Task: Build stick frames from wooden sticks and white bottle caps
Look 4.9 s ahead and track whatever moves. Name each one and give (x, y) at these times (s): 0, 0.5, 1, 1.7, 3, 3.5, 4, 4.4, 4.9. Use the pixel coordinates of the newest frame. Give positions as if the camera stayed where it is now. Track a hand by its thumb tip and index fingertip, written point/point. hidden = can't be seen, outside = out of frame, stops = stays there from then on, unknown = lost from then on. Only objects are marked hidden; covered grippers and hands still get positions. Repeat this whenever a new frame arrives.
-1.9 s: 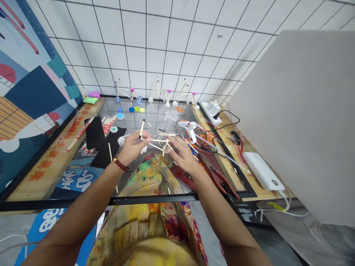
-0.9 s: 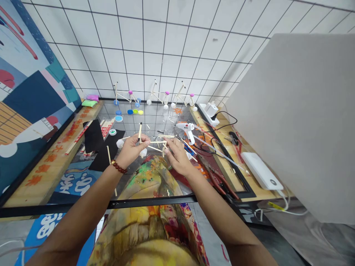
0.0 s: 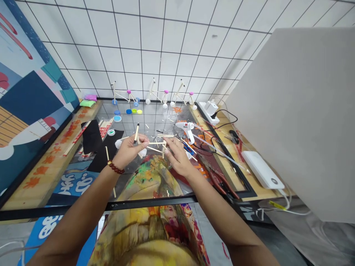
wooden stick bicycle frame with white bottle caps: (152, 146) (151, 146) (151, 143) (152, 143) (154, 142) (155, 144) (156, 144) (155, 143) (158, 141)
left hand: (149, 143)/(146, 144) (149, 143)/(147, 144) (150, 139)/(146, 141) (155, 148)/(164, 138) (156, 140)/(160, 142) (155, 142)/(160, 144) (156, 142)/(161, 143) (157, 141)/(161, 142) (158, 137)/(161, 140)
right hand: (165, 150)/(161, 137) (165, 151)/(159, 138) (164, 149)/(159, 137) (162, 148)/(157, 137) (162, 150)/(161, 144) (164, 144)/(161, 146) (164, 145)/(161, 144) (162, 148)/(163, 149) (163, 146)/(165, 145)

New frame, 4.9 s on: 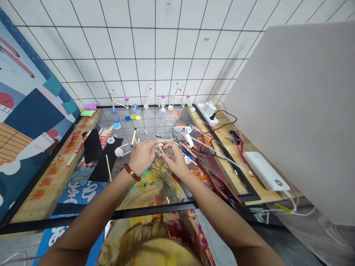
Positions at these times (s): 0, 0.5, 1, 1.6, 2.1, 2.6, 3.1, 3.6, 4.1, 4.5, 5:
left hand: (156, 144)/(159, 147) (154, 147)/(159, 147) (153, 149)/(159, 151) (153, 150)/(160, 147) (151, 152)/(155, 155) (150, 153)/(155, 157) (150, 145)/(157, 146) (150, 146)/(155, 147) (147, 147)/(153, 149) (150, 146)/(155, 148) (151, 147)/(154, 148)
right hand: (161, 152)/(163, 151) (162, 152)/(163, 153) (162, 154)/(163, 156) (164, 152)/(162, 152) (161, 152)/(157, 153) (158, 151)/(159, 157) (165, 142)/(158, 141) (159, 164)/(160, 153) (159, 156)/(160, 157) (158, 155)/(157, 157) (158, 153)/(158, 148)

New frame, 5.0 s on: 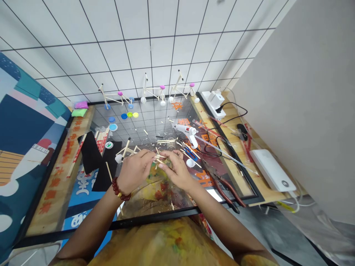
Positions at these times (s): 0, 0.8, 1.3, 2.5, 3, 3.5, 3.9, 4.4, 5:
wooden stick bicycle frame with white bottle caps: (155, 159) (146, 161) (146, 164) (145, 160) (152, 163) (146, 162) stops
left hand: (152, 158)/(155, 157) (144, 158)/(146, 153) (141, 156)/(144, 158) (133, 161)/(136, 160) (136, 163)/(142, 162) (133, 161)/(139, 160) stops
right hand: (160, 164)/(160, 157) (159, 165)/(157, 158) (158, 167)/(157, 162) (161, 165)/(159, 162) (162, 166)/(159, 164) (162, 166)/(161, 166) stops

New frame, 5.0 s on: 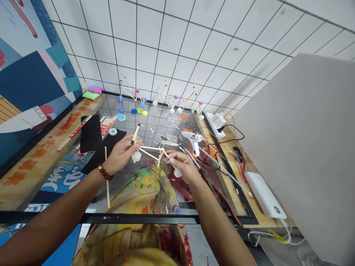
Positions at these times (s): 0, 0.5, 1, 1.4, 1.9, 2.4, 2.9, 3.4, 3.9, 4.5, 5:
wooden stick bicycle frame with white bottle caps: (150, 151) (149, 151) (148, 151) (149, 151) (153, 146) (150, 147) (142, 147) (146, 148) (144, 146) (143, 147) (142, 155)
left hand: (139, 144)/(143, 148) (138, 144)/(142, 146) (137, 142)/(140, 146) (138, 145)/(142, 148) (138, 144)/(130, 142) (150, 157)/(152, 160) (145, 159)/(147, 160) (146, 161)/(146, 163) (142, 157)/(142, 149) (141, 155)/(142, 155) (141, 156)/(142, 159)
right hand: (168, 160)/(166, 161) (163, 159)/(164, 160) (163, 160)/(164, 160) (163, 161)/(164, 162) (162, 162)/(162, 163) (150, 171)/(151, 170) (150, 158)/(142, 151) (150, 156)/(147, 158) (149, 155)/(144, 152) (144, 154)/(139, 152) (141, 157)/(139, 158)

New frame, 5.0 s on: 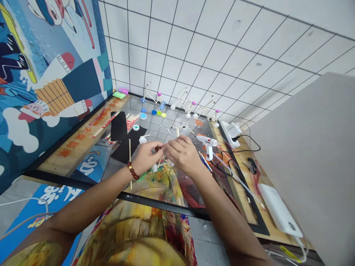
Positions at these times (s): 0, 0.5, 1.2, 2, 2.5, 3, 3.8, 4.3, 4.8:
wooden stick bicycle frame with white bottle caps: (166, 148) (176, 147) (175, 149) (178, 151) (182, 151) stops
left hand: (165, 148)/(165, 152) (165, 146)/(166, 149) (163, 143)/(165, 144) (170, 159)/(171, 140) (171, 154)/(174, 144) (171, 152)/(175, 147) stops
right hand: (166, 149)/(162, 150) (188, 142)/(194, 140) (180, 151)/(180, 153) (182, 151)/(183, 152) (189, 151)/(188, 153) (189, 151)/(187, 152) (186, 151)/(185, 153) (187, 170)/(189, 143) (186, 163)/(186, 148)

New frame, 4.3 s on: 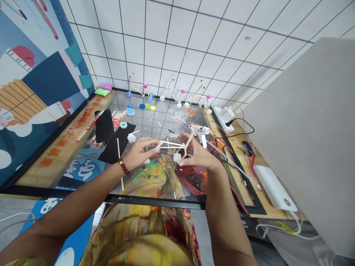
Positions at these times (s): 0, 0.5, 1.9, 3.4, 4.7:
wooden stick bicycle frame with white bottle caps: (172, 146) (172, 144) (170, 144) (165, 146) (165, 145)
left hand: (160, 149)/(162, 143) (160, 150)/(162, 142) (158, 148)/(160, 141) (155, 148)/(157, 134) (156, 149)/(158, 141)
right hand: (179, 164)/(179, 135) (178, 156)/(177, 140) (175, 156)/(173, 140) (169, 159)/(168, 143) (169, 158)/(168, 142)

